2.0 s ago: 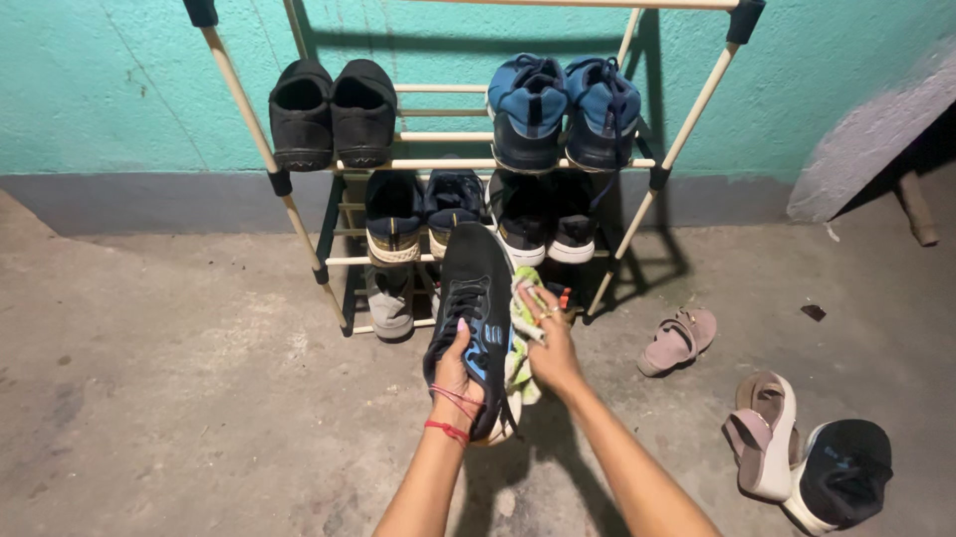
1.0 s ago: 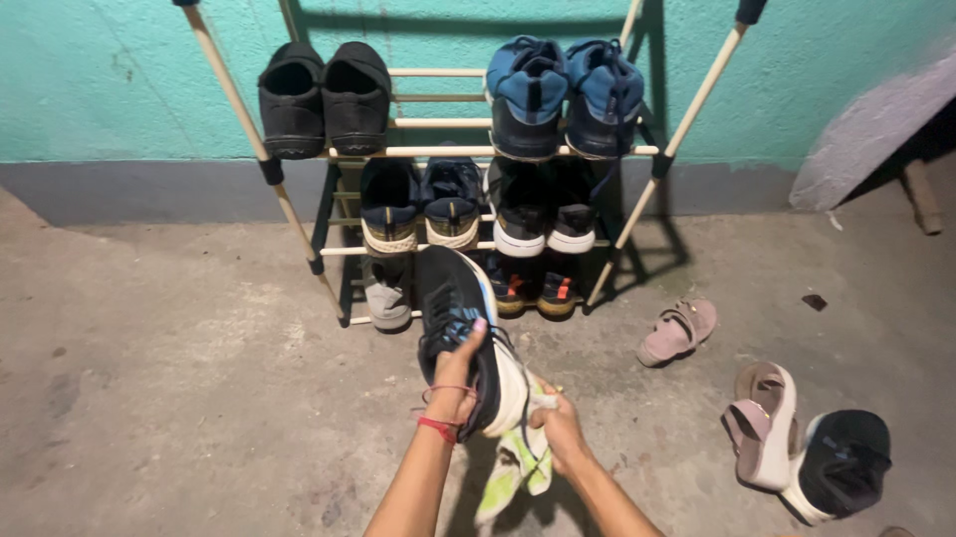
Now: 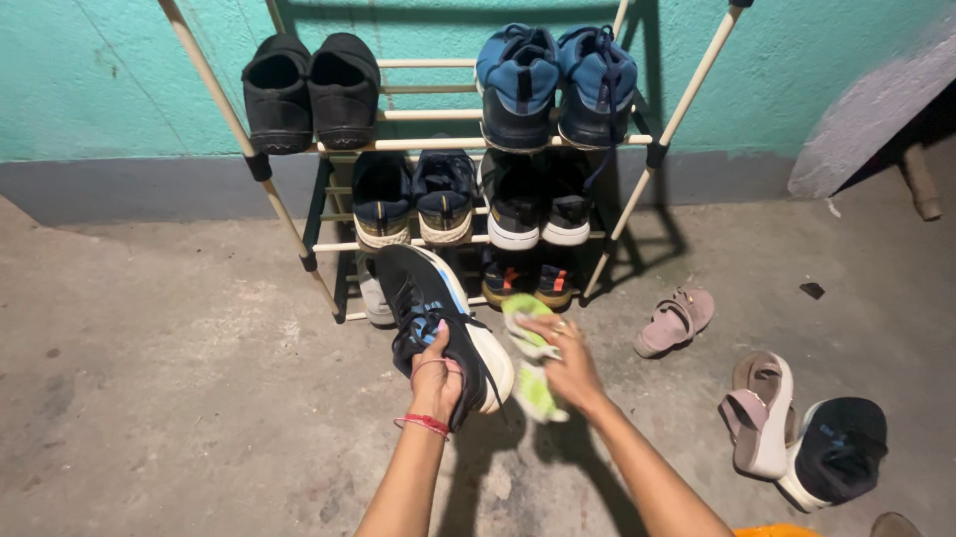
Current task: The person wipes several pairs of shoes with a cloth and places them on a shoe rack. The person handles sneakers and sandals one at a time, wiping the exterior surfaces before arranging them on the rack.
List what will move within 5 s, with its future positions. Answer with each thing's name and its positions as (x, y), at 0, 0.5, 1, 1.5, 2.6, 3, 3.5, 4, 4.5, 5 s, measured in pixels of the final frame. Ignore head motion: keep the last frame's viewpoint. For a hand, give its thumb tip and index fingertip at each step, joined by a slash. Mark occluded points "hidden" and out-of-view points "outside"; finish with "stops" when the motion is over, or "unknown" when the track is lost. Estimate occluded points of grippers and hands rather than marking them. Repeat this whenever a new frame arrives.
black sneaker with white sole: (441, 322) (461, 348) (492, 372) (438, 354) (406, 352) (406, 349) (410, 347) (418, 360) (451, 354) (476, 402)
green and white cloth: (533, 355) (527, 440) (547, 358) (527, 382) (442, 375) (452, 357) (441, 323) (443, 324) (519, 385) (521, 368)
left hand: (443, 326)/(441, 319) (458, 327)/(467, 326) (475, 358)/(489, 365) (401, 348)/(419, 344) (371, 355)/(382, 348) (373, 351)/(386, 346) (386, 347)/(399, 343) (400, 350)/(414, 348) (437, 335)/(443, 344) (468, 459)/(466, 449)
right hand: (542, 356)/(521, 324) (538, 425)/(524, 383) (553, 366)/(534, 327) (522, 395)/(495, 376) (443, 389)/(441, 341) (456, 375)/(450, 337) (439, 358)/(414, 326) (444, 362)/(407, 336) (521, 388)/(508, 359) (530, 378)/(518, 343)

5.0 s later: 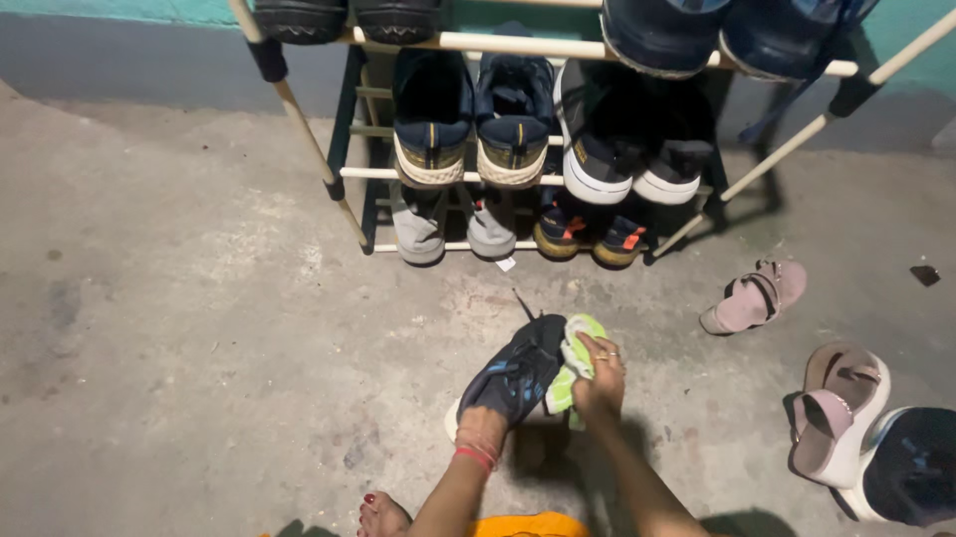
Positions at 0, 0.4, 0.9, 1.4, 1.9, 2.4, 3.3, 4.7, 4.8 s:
black sneaker with white sole: (512, 377) (509, 372) (517, 367) (515, 371) (522, 374) (528, 383) (576, 262) outside outside
green and white cloth: (575, 358) (544, 363) (550, 301) (552, 343) (634, 375) stops
left hand: (498, 440)/(497, 427) (509, 391)/(510, 398) (484, 360)/(492, 374) (472, 355)/(492, 371) (488, 391)/(469, 365) (506, 425)/(486, 398) (545, 309)/(542, 258) outside outside
right hand: (588, 377)/(579, 334) (558, 379)/(550, 360) (548, 314)/(548, 303) (560, 366)/(541, 343) (539, 392)/(582, 350) (539, 421)/(551, 411) (632, 306)/(628, 280) outside outside

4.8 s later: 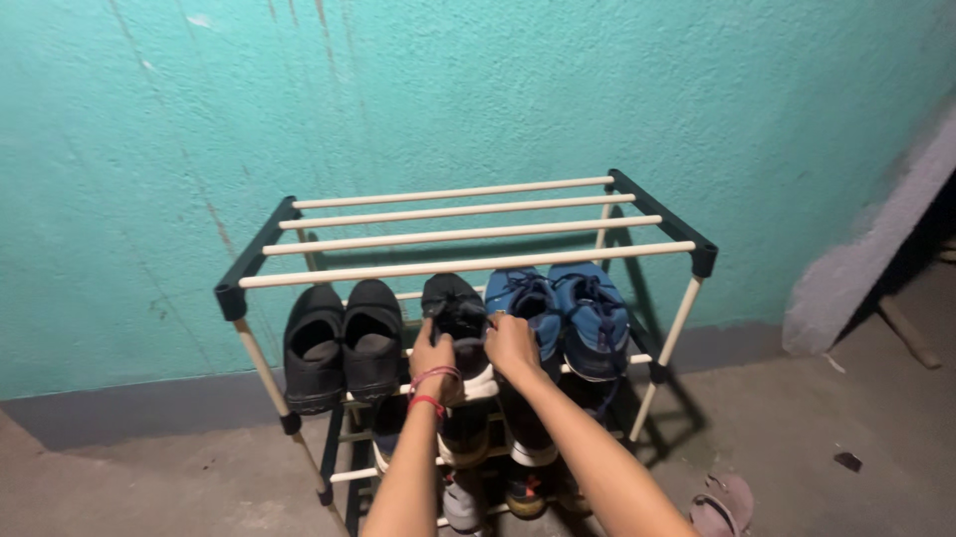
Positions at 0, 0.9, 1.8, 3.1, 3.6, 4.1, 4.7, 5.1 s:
black sneaker with white sole: (459, 328) (459, 333) (455, 318) (489, 329) stops
blue high-top shoe: (524, 310) (534, 304) (560, 321) stops
blue high-top shoe: (592, 316) (607, 302) (624, 312) stops
left hand: (448, 337)/(426, 318) (576, 355)/(559, 321) (497, 386)/(474, 305) (511, 364)/(498, 299) (672, 424)/(645, 353) outside/(808, 477) outside outside
right hand: (488, 328)/(487, 320) (612, 335)/(631, 316) (500, 383)/(488, 304) (558, 352)/(557, 319) (723, 431)/(725, 387) outside/(905, 509) outside outside

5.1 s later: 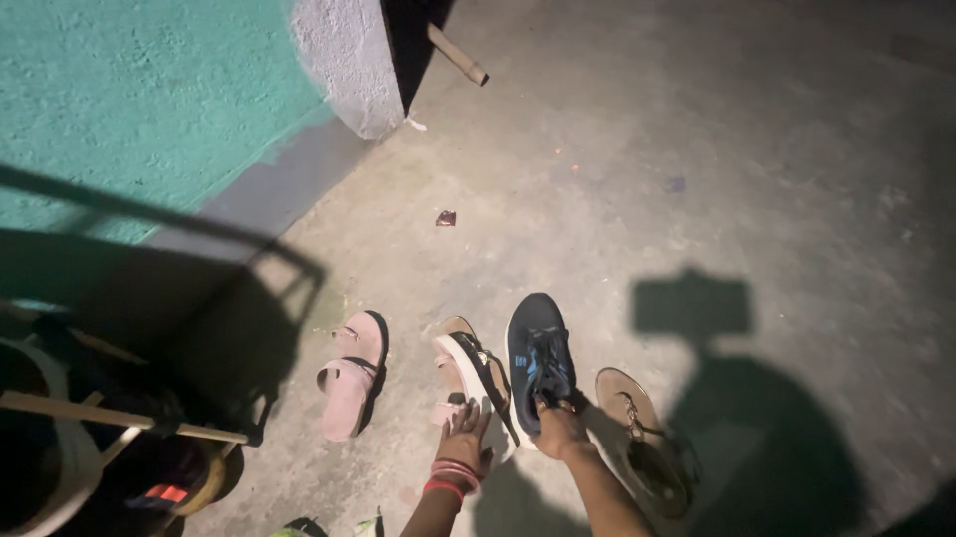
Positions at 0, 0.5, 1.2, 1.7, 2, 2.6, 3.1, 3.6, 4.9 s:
black sneaker with white sole: (539, 364) (542, 345) (283, 531) outside outside outside outside outside outside
green and white cloth: (321, 530) (321, 530) (321, 530) (321, 530) (321, 530) (321, 530) outside outside outside
left hand: (491, 452)/(486, 407) (473, 450)/(459, 407) outside outside outside outside outside outside outside
right hand: (533, 436)/(538, 397) (534, 383)/(539, 374) outside outside outside outside outside/(277, 536) outside/(209, 536) outside

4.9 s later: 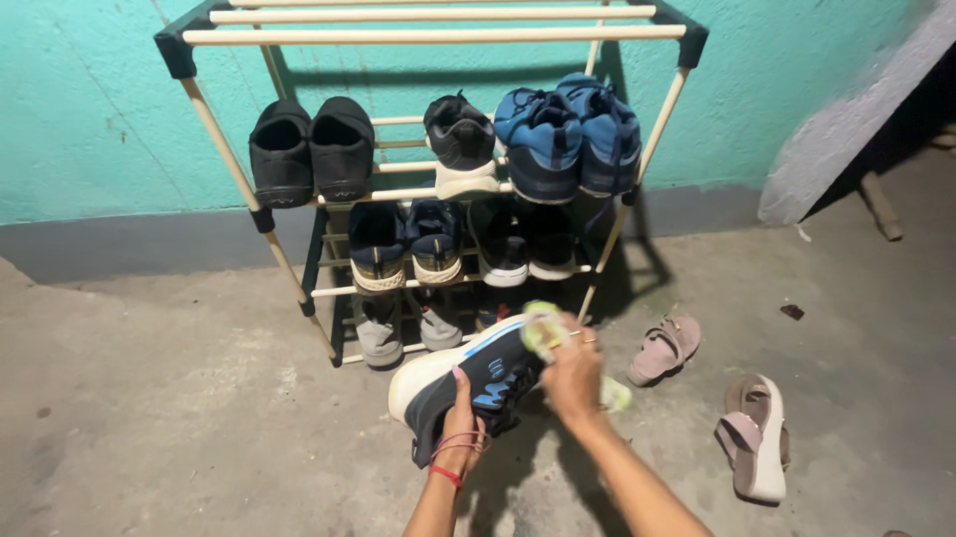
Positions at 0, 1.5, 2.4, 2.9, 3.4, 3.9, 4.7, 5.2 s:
black sneaker with white sole: (475, 382) (495, 374) (472, 363) (466, 369) (456, 370) (458, 374) (482, 372) (494, 358)
green and white cloth: (553, 337) (599, 307) (579, 313) (558, 351) (518, 373) (529, 366) (587, 356) (583, 340)
left hand: (451, 370)/(465, 424) (480, 375)/(493, 375) (448, 355)/(477, 359) (438, 362)/(470, 368) (424, 354)/(454, 363) (425, 358)/(458, 364) (432, 359)/(466, 365) (488, 363)/(491, 360)
right hand: (557, 366)/(540, 330) (597, 336)/(590, 290) (579, 340)/(561, 299) (559, 368)/(533, 348) (536, 400)/(499, 376) (537, 400)/(505, 365) (582, 360)/(580, 341) (589, 344)/(590, 316)

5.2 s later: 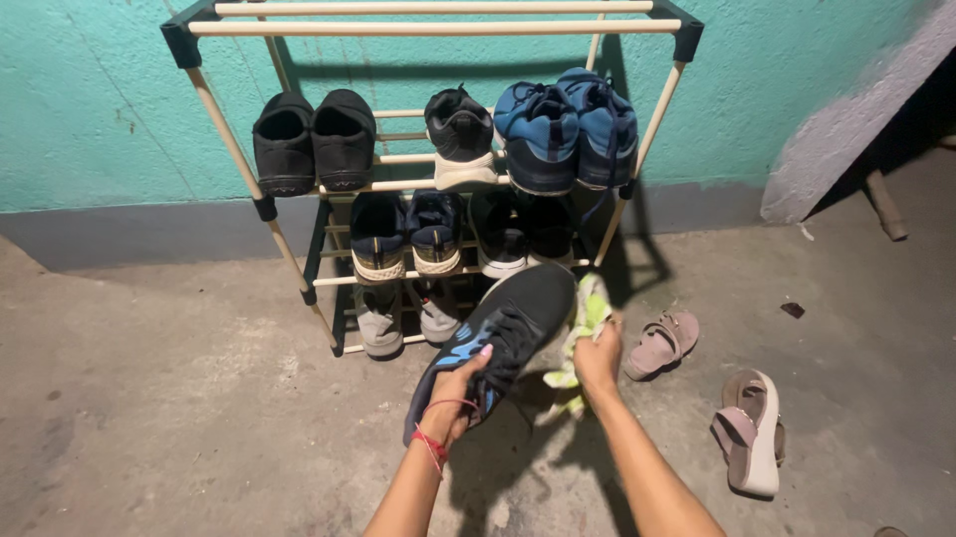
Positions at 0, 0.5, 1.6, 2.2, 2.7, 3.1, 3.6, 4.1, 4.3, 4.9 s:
black sneaker with white sole: (493, 346) (481, 344) (461, 335) (477, 354) (462, 346) (436, 353) (467, 373) (480, 412) (500, 419) (490, 435)
green and white cloth: (583, 331) (514, 326) (511, 375) (515, 308) (493, 358) (508, 417) (528, 448) (538, 437) (552, 424) (500, 390)
left hand: (487, 350)/(490, 349) (466, 344)/(476, 345) (438, 338)/(451, 334) (465, 347)/(475, 344) (445, 344)/(451, 343) (417, 351)/(425, 346) (449, 352)/(463, 365) (479, 397)/(475, 412) (490, 390)/(494, 404) (473, 401)/(472, 408)
right hand: (588, 334)/(589, 306) (523, 365)/(500, 321) (532, 395)/(519, 361) (521, 345)/(511, 311) (497, 385)/(484, 354) (526, 436)/(503, 414) (515, 438)/(507, 416) (530, 435)/(525, 413) (547, 422)/(538, 403) (503, 396)/(499, 386)

